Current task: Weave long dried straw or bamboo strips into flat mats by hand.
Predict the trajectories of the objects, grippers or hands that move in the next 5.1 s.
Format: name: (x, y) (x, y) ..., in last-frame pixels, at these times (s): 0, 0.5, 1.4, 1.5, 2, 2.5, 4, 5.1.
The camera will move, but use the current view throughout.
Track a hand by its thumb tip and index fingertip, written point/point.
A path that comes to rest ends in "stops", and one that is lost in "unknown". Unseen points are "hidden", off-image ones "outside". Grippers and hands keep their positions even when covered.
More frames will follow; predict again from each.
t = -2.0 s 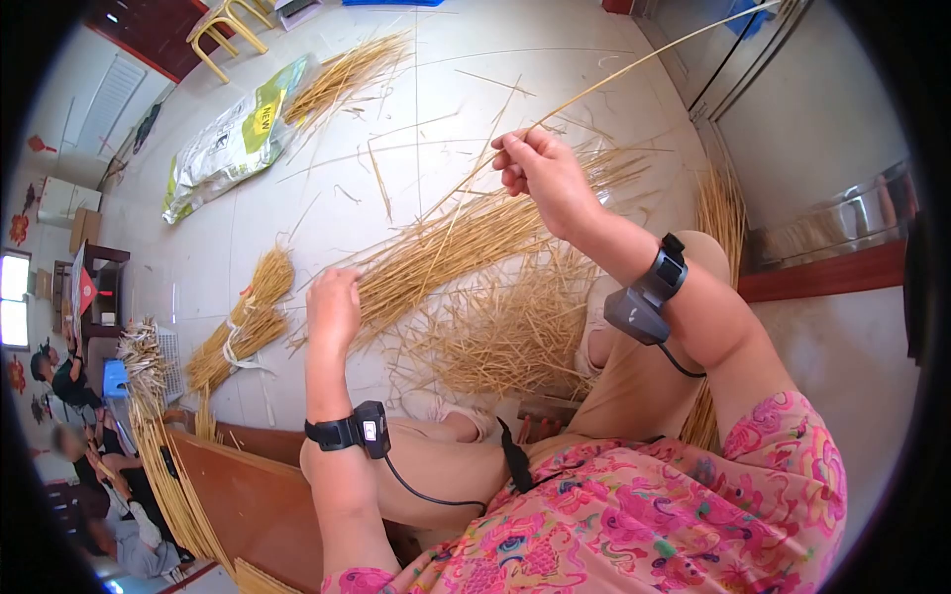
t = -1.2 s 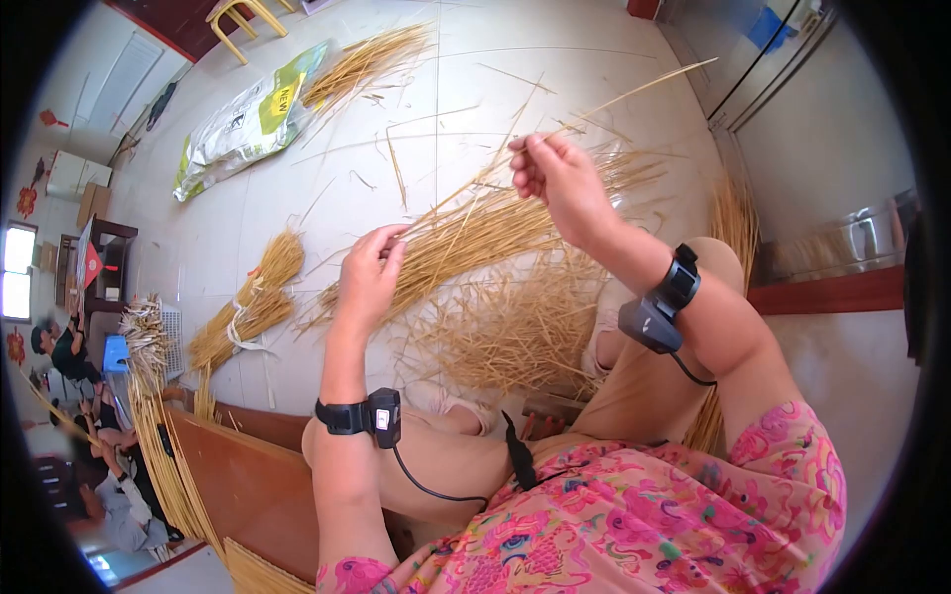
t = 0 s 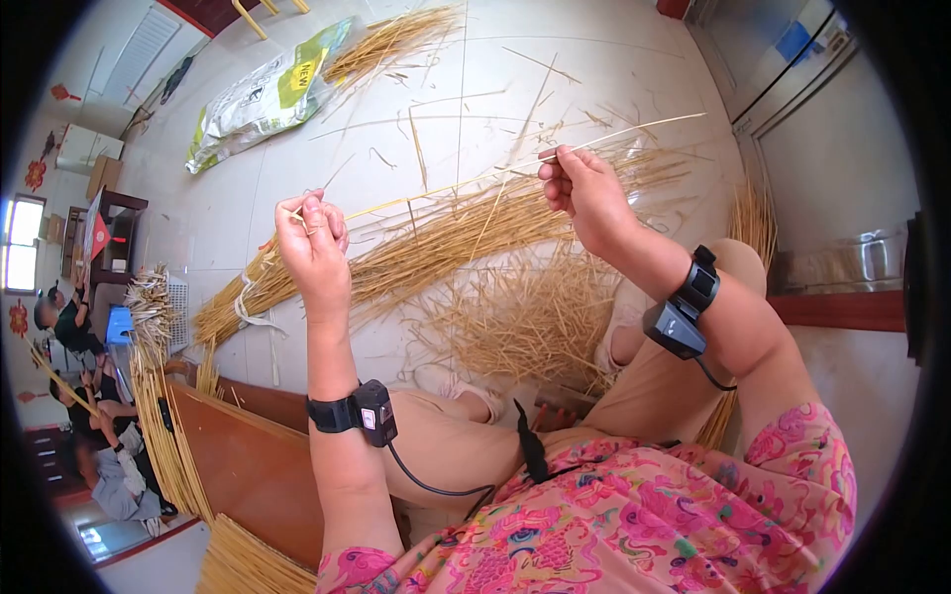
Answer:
long dried straw stalk: (517, 166) (569, 131) (553, 146) (518, 147) (521, 166) (452, 192) (795, 254) hidden
left hand: (313, 198)/(322, 196) (421, 216)/(419, 191) (470, 224)/(464, 228) (468, 225)/(462, 225) (408, 262)/(403, 218) (469, 205)/(479, 198) (399, 213)/(374, 191) (467, 271)/(457, 263)
right hand: (563, 148)/(543, 160) (578, 117)/(562, 130) (480, 218)/(474, 221) (481, 215)/(478, 223) (527, 151)/(513, 151) (476, 241)/(472, 241) (797, 241)/(794, 248) (651, 156)/(633, 141)

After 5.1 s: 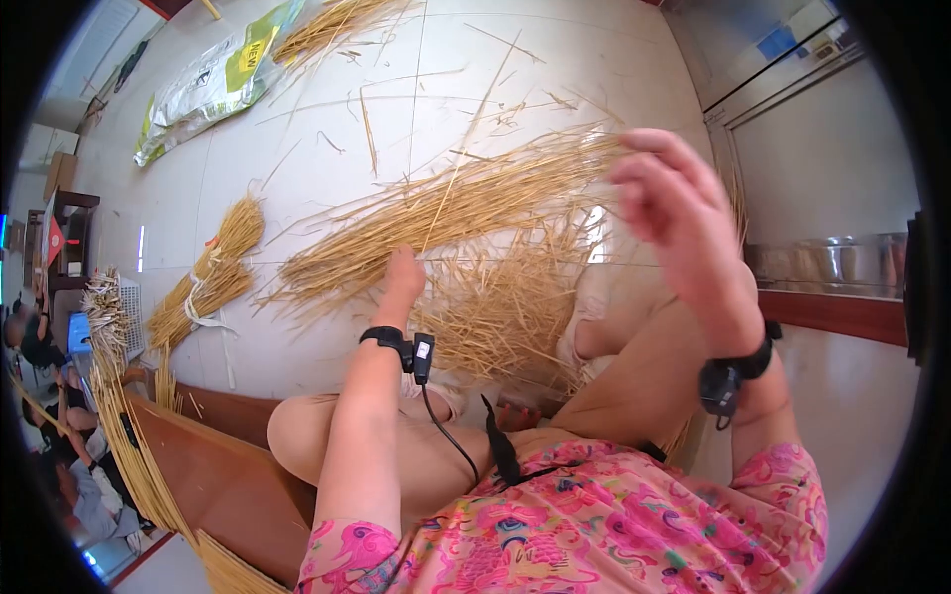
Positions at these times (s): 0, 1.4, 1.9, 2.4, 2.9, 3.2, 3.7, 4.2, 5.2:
long dried straw stalk: (464, 146) (532, 95) (560, 120) (583, 84) (587, 73) (584, 75) (601, 76) (623, 94) (585, 76)
left hand: (422, 264)/(411, 256) (446, 251)/(446, 240) (382, 199)/(397, 194) (433, 319)/(428, 292) (374, 227)/(373, 218) (402, 226)/(405, 221) (282, 224)/(290, 217) (427, 232)/(413, 206) (393, 234)/(367, 190)
right hand: (645, 163)/(622, 143) (472, 182)/(470, 199) (494, 165)/(483, 180) (577, 84)/(557, 96) (578, 78)/(557, 92) (539, 106)/(521, 121) (600, 80)/(582, 88) (469, 189)/(450, 190) (557, 99)/(529, 106)

